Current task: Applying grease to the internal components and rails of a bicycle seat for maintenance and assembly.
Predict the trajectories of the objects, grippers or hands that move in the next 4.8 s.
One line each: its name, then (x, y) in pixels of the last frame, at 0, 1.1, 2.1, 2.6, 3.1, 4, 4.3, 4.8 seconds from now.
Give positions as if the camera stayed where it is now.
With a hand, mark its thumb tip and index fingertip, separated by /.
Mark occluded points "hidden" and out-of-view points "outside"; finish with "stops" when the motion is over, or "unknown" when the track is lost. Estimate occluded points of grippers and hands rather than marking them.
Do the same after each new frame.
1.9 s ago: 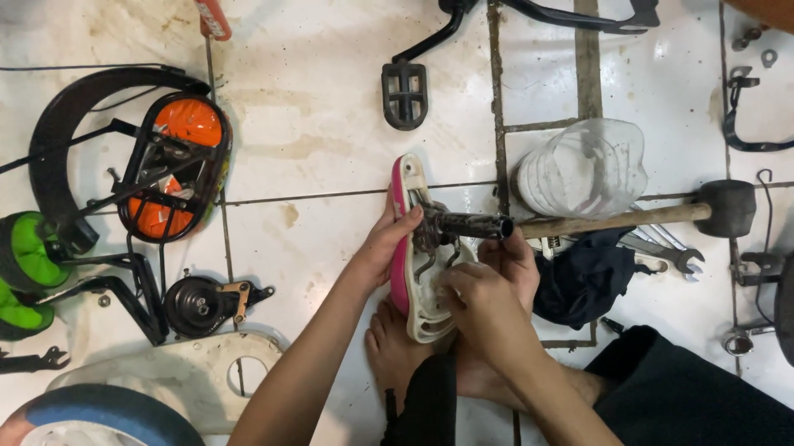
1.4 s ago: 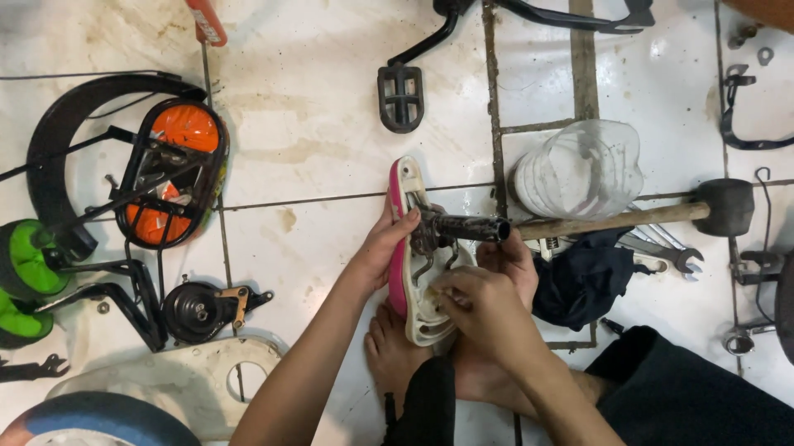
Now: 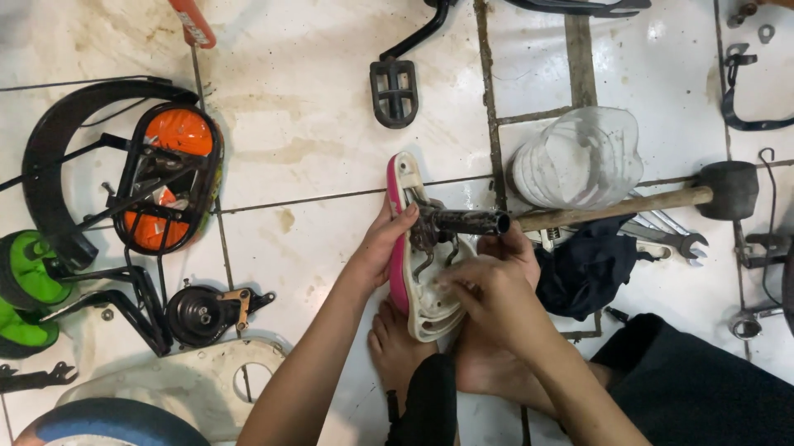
small yellow sponge piece: (444, 287) (454, 284) (438, 308) hidden hidden hidden hidden hidden
left hand: (416, 202)/(399, 184) (414, 211)/(413, 184) (399, 202)/(424, 173) (394, 194)/(430, 175) (394, 192)/(430, 182) (389, 192)/(424, 183) (395, 196)/(425, 181) (396, 195)/(424, 181)
right hand: (445, 295)/(444, 293) (465, 292)/(456, 285) (441, 311)/(437, 306) (436, 297)/(423, 287) (423, 293)/(420, 271) (422, 283)/(417, 273) (434, 295)/(426, 265) (426, 281)/(425, 270)

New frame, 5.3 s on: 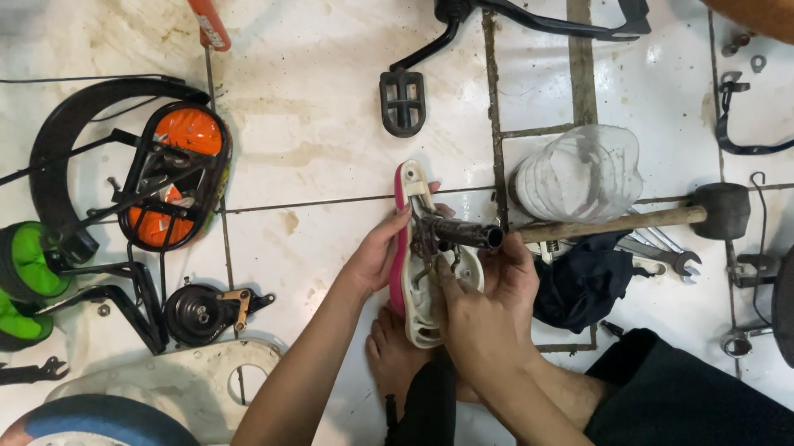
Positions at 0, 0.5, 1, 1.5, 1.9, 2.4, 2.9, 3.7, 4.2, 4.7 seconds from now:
pink and white bicycle seat with post: (424, 253) (433, 251) (430, 252) (431, 250) (405, 233) (403, 212) (402, 210) (401, 212) (401, 215) (427, 214)
small yellow sponge piece: (437, 264) (444, 265) (451, 265) (444, 297) (484, 270) (455, 248) (479, 244) (417, 275) (426, 270) hidden
left hand: (408, 209)/(438, 187) (414, 217)/(433, 190) (413, 215)/(436, 195) (418, 220)/(435, 194) (383, 173)/(407, 142) (382, 168)/(408, 127) (381, 168)/(411, 122) (380, 169)/(387, 134) (397, 188)/(391, 143) (443, 190)/(442, 152)
right hand: (447, 297)/(450, 259) (448, 273)/(454, 254) (449, 285)/(447, 261) (456, 324)/(453, 304) (493, 294)/(488, 277) (468, 269)/(467, 248) (486, 263)/(485, 242) (426, 287)/(420, 267) (436, 282)/(433, 278) (438, 277)/(452, 276)

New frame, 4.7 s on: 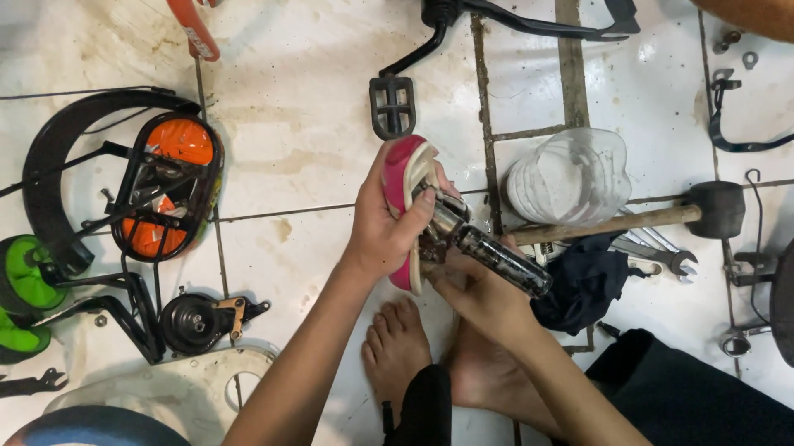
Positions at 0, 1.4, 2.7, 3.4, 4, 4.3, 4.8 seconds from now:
pink and white bicycle seat with post: (418, 216) (418, 222) (430, 231) (448, 235) (436, 228) (439, 234) (451, 233)
small yellow sponge piece: hidden hidden hidden (460, 252) (445, 253) (578, 168) hidden
left hand: (433, 191)/(431, 154) (420, 194)/(422, 159) (386, 224)/(425, 171) (442, 243)/(458, 176) (430, 227)/(448, 170) (440, 239)/(451, 167) (458, 252)/(462, 173)
right hand: (433, 277)/(447, 277) (456, 261)/(473, 252) (436, 288)/(432, 295) (467, 292)/(477, 260) (468, 282)/(467, 257) (609, 206)/(603, 186) (623, 214)/(573, 209)

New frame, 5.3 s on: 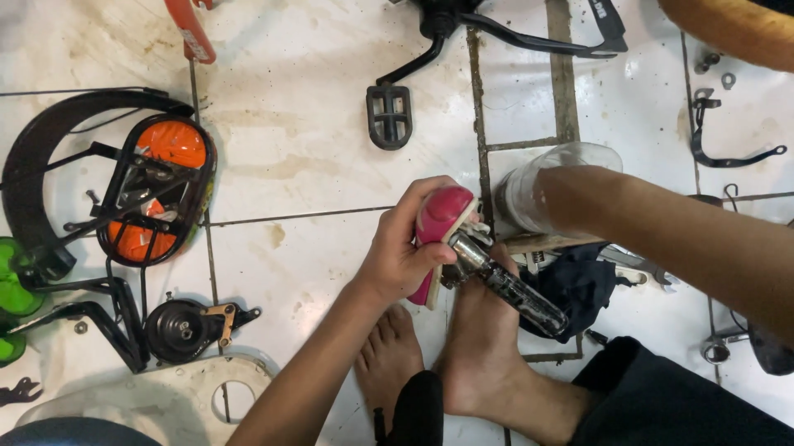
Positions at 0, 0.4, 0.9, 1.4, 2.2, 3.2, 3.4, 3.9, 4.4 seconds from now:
pink and white bicycle seat with post: (444, 242) (441, 242) (435, 237) (437, 240) (436, 244) (424, 263) (432, 273) (451, 291) (463, 301)
small yellow sponge piece: hidden hidden (567, 178) (566, 186) (564, 203) (565, 203) (586, 198) (513, 224) (476, 232)
left hand: (458, 267)/(460, 191) (459, 254)/(456, 185) (450, 243)/(446, 179) (453, 261)/(449, 182) (441, 268)/(450, 185) (410, 201)/(449, 204) (413, 200)/(460, 218) (428, 201)/(482, 228) (451, 228)/(488, 222)
right hand: (593, 216)/(577, 223) (609, 220)/(582, 227) (583, 190)/(576, 180) (595, 196)/(574, 187) (587, 222)/(571, 210) (591, 230)/(575, 213) (600, 214)/(584, 190) (543, 238)/(528, 213) (485, 248)/(473, 232)

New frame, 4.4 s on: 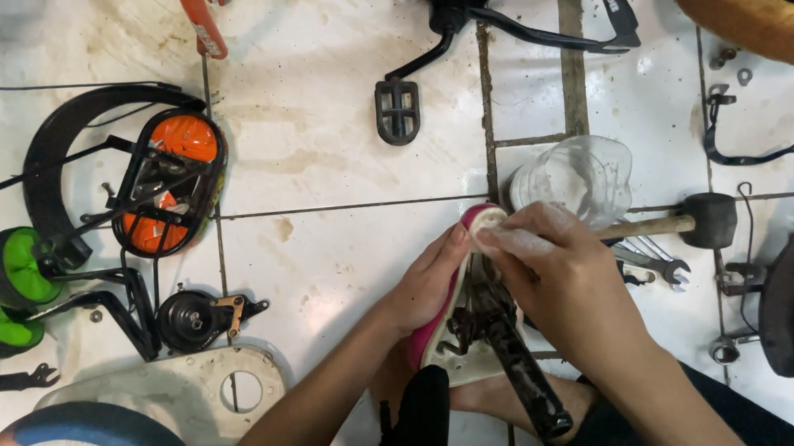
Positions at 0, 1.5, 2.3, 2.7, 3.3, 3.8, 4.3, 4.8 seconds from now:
pink and white bicycle seat with post: (469, 310) (474, 322) (471, 313) (474, 315) (471, 311) (473, 310) (472, 310) (452, 305)
small yellow sponge piece: (486, 240) (503, 252) (494, 262) (508, 304) (476, 283) (487, 269) (502, 268) (495, 297)
left hand: (460, 235)/(495, 232) (472, 250)/(510, 233) (458, 246)/(496, 240) (468, 251)/(499, 248) (457, 248)/(485, 229) (458, 243)/(485, 228) (463, 249)/(494, 233) (462, 250)/(486, 242)
right hand: (496, 256)/(484, 240) (514, 266)/(512, 241) (498, 282)/(498, 257) (508, 322)/(503, 310) (487, 286)/(485, 265) (506, 288)/(496, 262) (515, 282)/(509, 259) (502, 314)/(493, 294)

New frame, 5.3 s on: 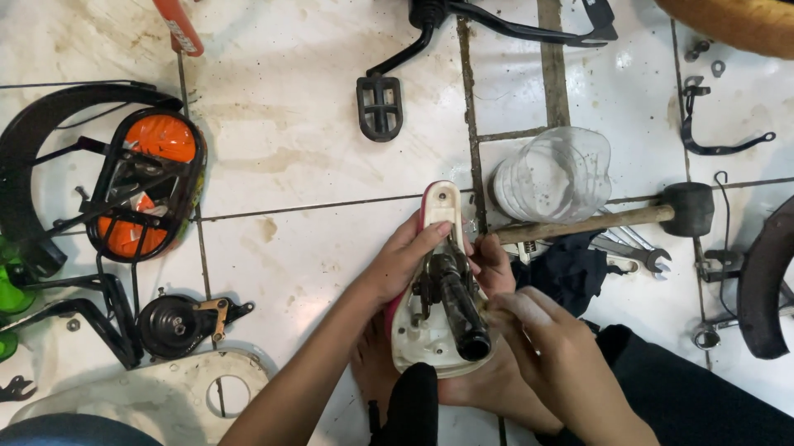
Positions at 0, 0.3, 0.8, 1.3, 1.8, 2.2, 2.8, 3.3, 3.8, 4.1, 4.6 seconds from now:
small yellow sponge piece: (493, 311) (492, 308) (490, 303) (485, 310) (497, 317) (480, 332) (487, 328) (501, 333) (567, 244) (553, 199) (556, 198)
left hand: (444, 230)/(461, 217) (439, 226)/(453, 218) (443, 228)/(451, 215) (443, 227)/(450, 217) (440, 226)/(449, 222) (437, 225)/(445, 223) (430, 226)/(435, 220) (425, 225)/(433, 223) (420, 220)/(432, 221) (406, 205)/(427, 211) (411, 206)/(428, 204)
right hand: (504, 332)/(491, 308) (507, 330)/(492, 309) (503, 316)/(497, 295) (501, 337)/(490, 318) (514, 349)/(503, 329) (500, 360)/(488, 346) (501, 356)/(496, 342) (511, 362)/(504, 344) (567, 268)/(576, 243) (568, 220)/(563, 196) (579, 222)/(575, 226)

